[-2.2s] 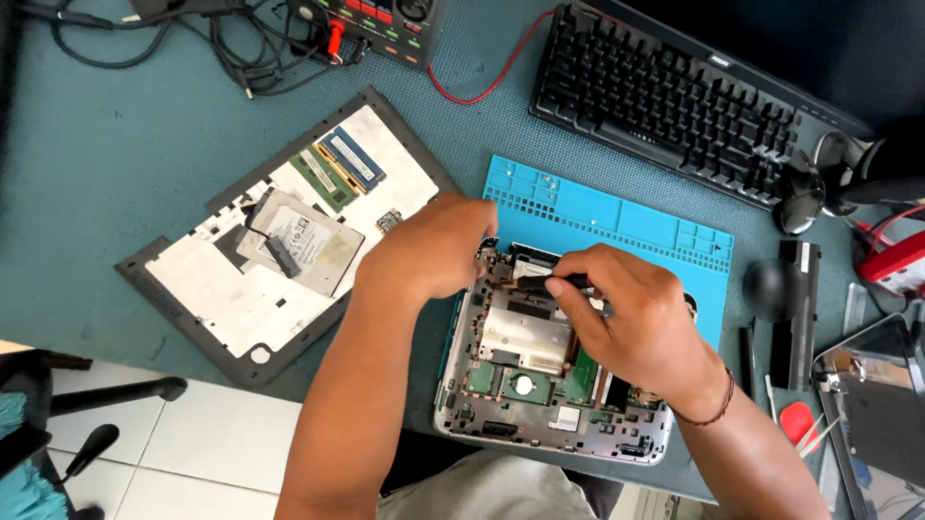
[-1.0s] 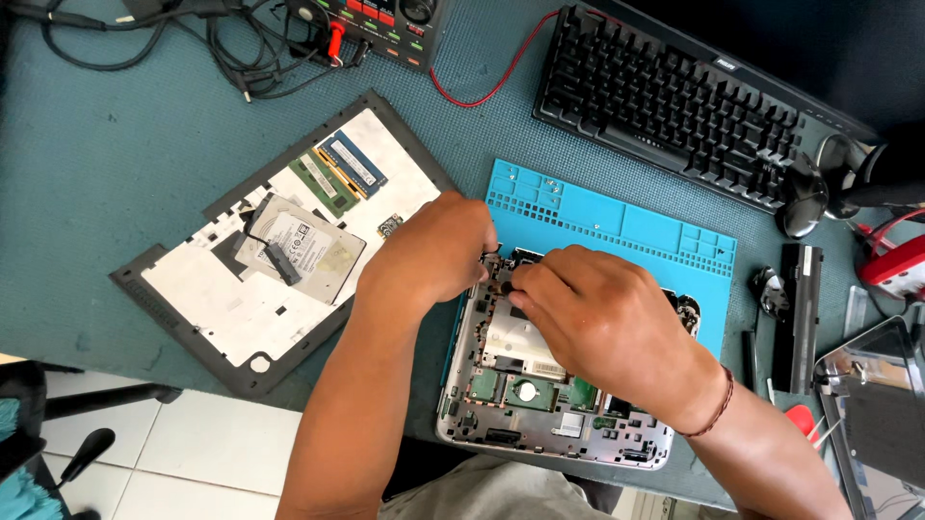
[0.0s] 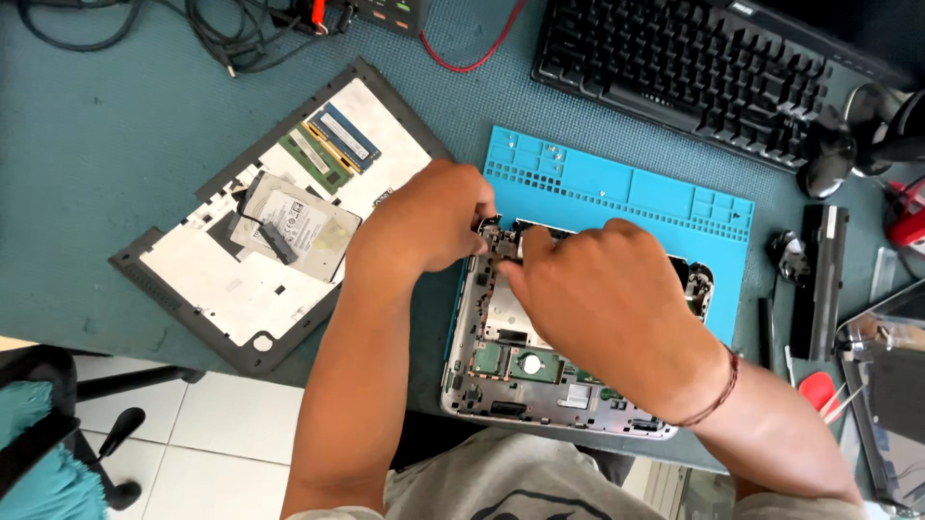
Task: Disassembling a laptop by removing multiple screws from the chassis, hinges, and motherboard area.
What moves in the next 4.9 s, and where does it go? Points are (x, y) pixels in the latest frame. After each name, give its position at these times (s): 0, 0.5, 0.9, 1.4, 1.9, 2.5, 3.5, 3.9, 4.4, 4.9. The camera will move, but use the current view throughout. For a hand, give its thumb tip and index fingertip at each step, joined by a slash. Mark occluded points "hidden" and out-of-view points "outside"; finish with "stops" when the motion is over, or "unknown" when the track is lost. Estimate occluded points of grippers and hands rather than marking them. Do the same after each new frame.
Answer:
left hand: (477, 245)/(480, 230) (472, 244)/(483, 228) (481, 226)/(458, 221) (503, 230)/(496, 228) (506, 214)/(503, 215) (490, 212)/(506, 219) (480, 209)/(486, 218) (492, 213)/(480, 219) (474, 209)/(473, 216) (487, 218)/(484, 220)
right hand: (505, 274)/(564, 279) (516, 285)/(500, 212) (547, 283)/(502, 207) (551, 272)/(523, 221) (555, 259)/(550, 248) (543, 264)/(530, 221) (540, 254)/(538, 245) (527, 246)/(520, 239) (538, 253)/(527, 226) (534, 255)/(526, 226)

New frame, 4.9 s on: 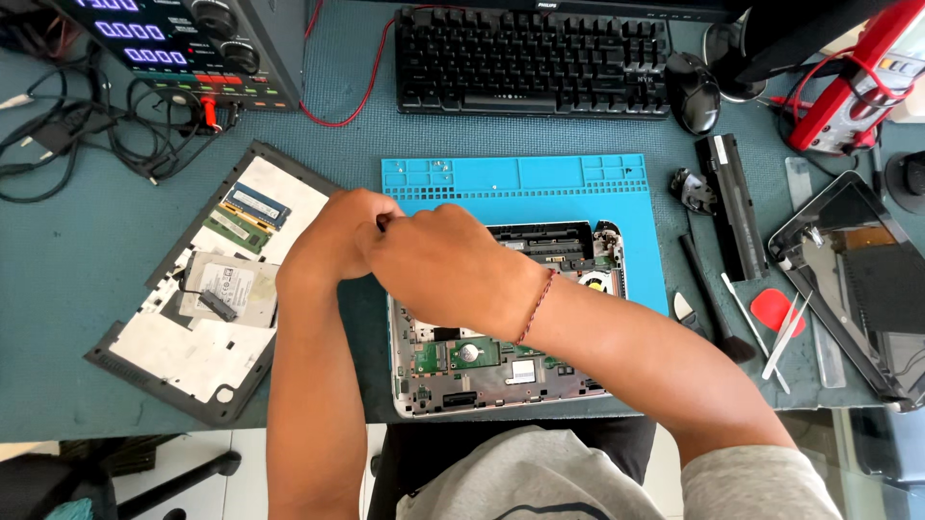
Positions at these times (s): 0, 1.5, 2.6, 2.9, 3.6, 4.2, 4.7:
black and red precision tool with brass tip: hidden (701, 224) (686, 232) (675, 237) (655, 248) (658, 246) (673, 250)
left hand: (389, 244)/(388, 246) (515, 288)/(505, 223) stops
right hand: (408, 260)/(397, 239) (698, 232)/(712, 226) (676, 239)/(694, 235) (666, 242)/(679, 239) (644, 261)/(687, 254) (647, 259)/(689, 248) (659, 259)/(692, 249)

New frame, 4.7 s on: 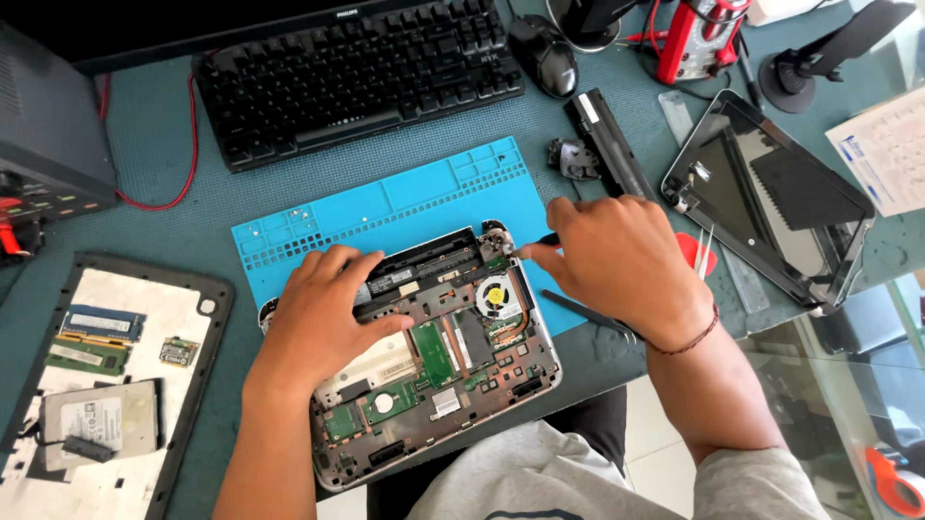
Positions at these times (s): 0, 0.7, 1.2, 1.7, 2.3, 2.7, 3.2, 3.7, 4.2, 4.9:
opened laptop chassis: (416, 352) (416, 352) (416, 352) (416, 352) (416, 352) (416, 352) (407, 332) (405, 328) (395, 308) (380, 334)
black and red precision tool with brass tip: (541, 244) (487, 185) (488, 199) (493, 201) (482, 197) stops
left hand: (408, 320)/(378, 258) (403, 319)/(374, 260) (384, 323)/(359, 269) (379, 319)/(358, 266) (280, 289)/(264, 306) (273, 275)/(264, 290) (286, 267)/(284, 288) (307, 268)/(283, 287) (260, 250)/(255, 229) (251, 254)/(260, 278)
right hand: (536, 253)/(567, 231) (501, 200)/(511, 192) (503, 213)/(506, 199) (512, 215)/(499, 192) (492, 237)/(513, 234) (496, 230)/(513, 225) (492, 216)/(507, 216) (486, 222)/(494, 194) (526, 187)/(512, 172) (484, 225)/(473, 195)

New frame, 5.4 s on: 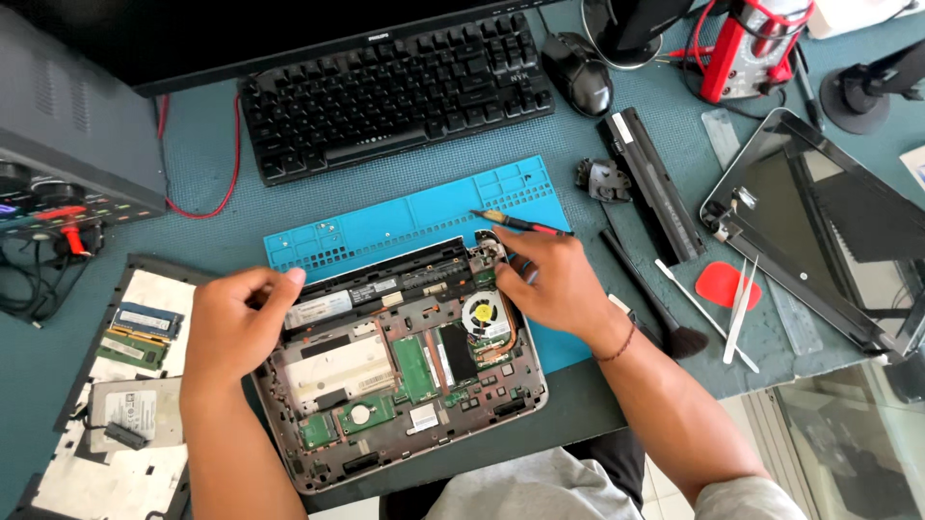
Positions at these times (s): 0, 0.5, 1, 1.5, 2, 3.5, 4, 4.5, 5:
left hand: (299, 275)/(291, 308) (304, 277)/(287, 311) (290, 277)/(274, 317) (284, 278)/(271, 319) (282, 276)/(272, 319) (261, 272)/(275, 319) (241, 306)/(273, 312) (224, 320)/(263, 315) (228, 311)/(264, 313)
right hand: (502, 269)/(495, 233) (506, 264)/(496, 225) (517, 254)/(504, 223) (520, 254)/(506, 222) (523, 252)/(506, 222) (509, 263)/(511, 227) (514, 270)/(514, 230) (524, 288)/(523, 243) (521, 288)/(522, 244)

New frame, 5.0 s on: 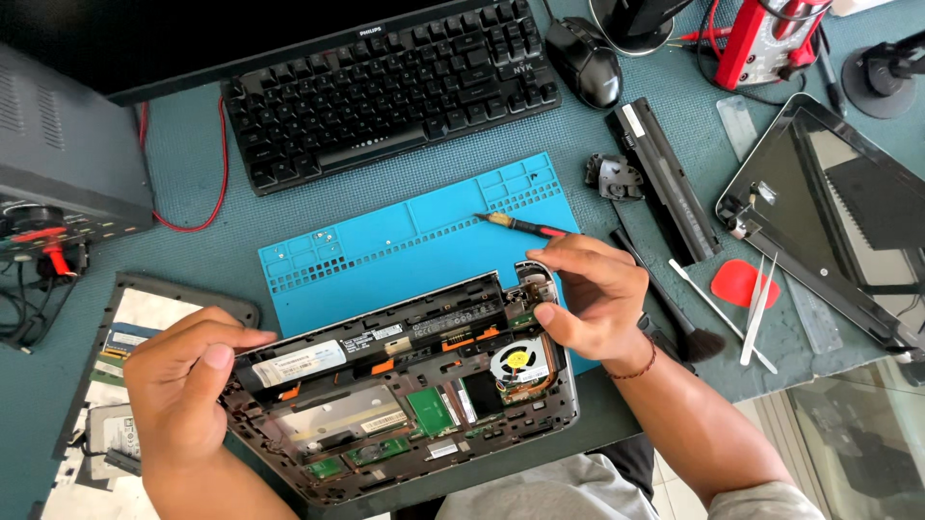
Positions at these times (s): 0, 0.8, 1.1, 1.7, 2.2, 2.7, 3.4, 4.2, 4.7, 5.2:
opened laptop chassis: (405, 394) (415, 381) (418, 390) (416, 394) (420, 392) (426, 346) (430, 353) (424, 348) (440, 381) (442, 381)
left hand: (223, 341)/(263, 336) (164, 452)/(228, 319) (139, 480)/(221, 342) (96, 519)/(208, 354) (135, 454)/(213, 338) (201, 337)/(233, 296) (208, 365)/(230, 366) (229, 327)/(215, 365) (274, 347)/(290, 349) (286, 335)/(302, 351)
right hand: (536, 305)/(536, 256) (574, 229)/(568, 189) (584, 232)/(581, 189) (583, 234)/(578, 192) (576, 231)/(570, 190) (594, 234)/(582, 195) (618, 229)/(607, 234) (592, 222)/(585, 227) (548, 245)/(541, 262) (536, 248)/(552, 273)

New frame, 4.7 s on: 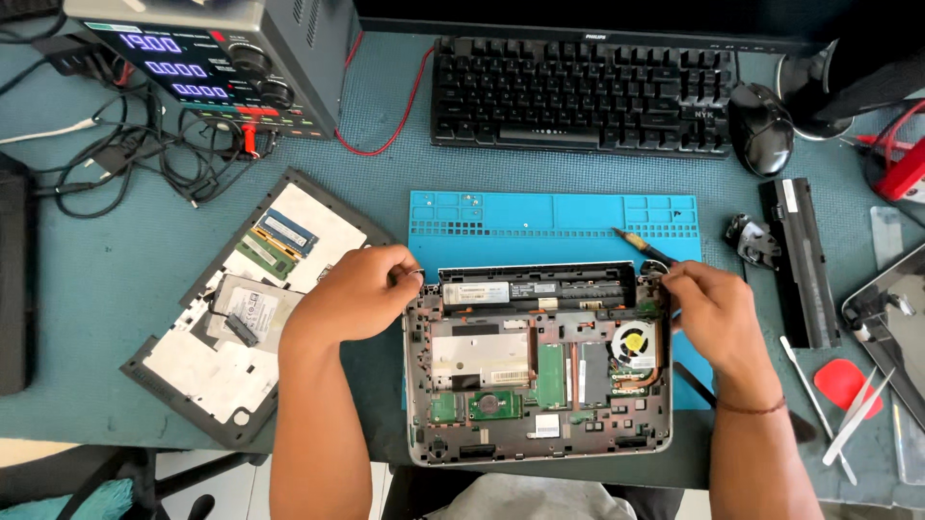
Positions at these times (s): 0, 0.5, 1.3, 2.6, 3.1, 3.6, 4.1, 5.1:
black and red precision tool with brass tip: (646, 248) (646, 248) (671, 264) (586, 262) (610, 267) (598, 264) (589, 270) (596, 265)
left hand: (414, 276)/(417, 285) (420, 271)/(423, 291) (444, 247)/(425, 271) (513, 259)/(517, 231) (523, 262)/(524, 249) (520, 259)/(525, 250) (501, 271)/(515, 266) (471, 224)/(471, 217)
right hand: (676, 279)/(660, 293) (666, 278)/(670, 306) (669, 265)/(669, 253) (582, 250)/(565, 246) (580, 265)/(574, 255) (574, 270)/(567, 257) (568, 275)/(560, 269) (572, 270)/(562, 253)

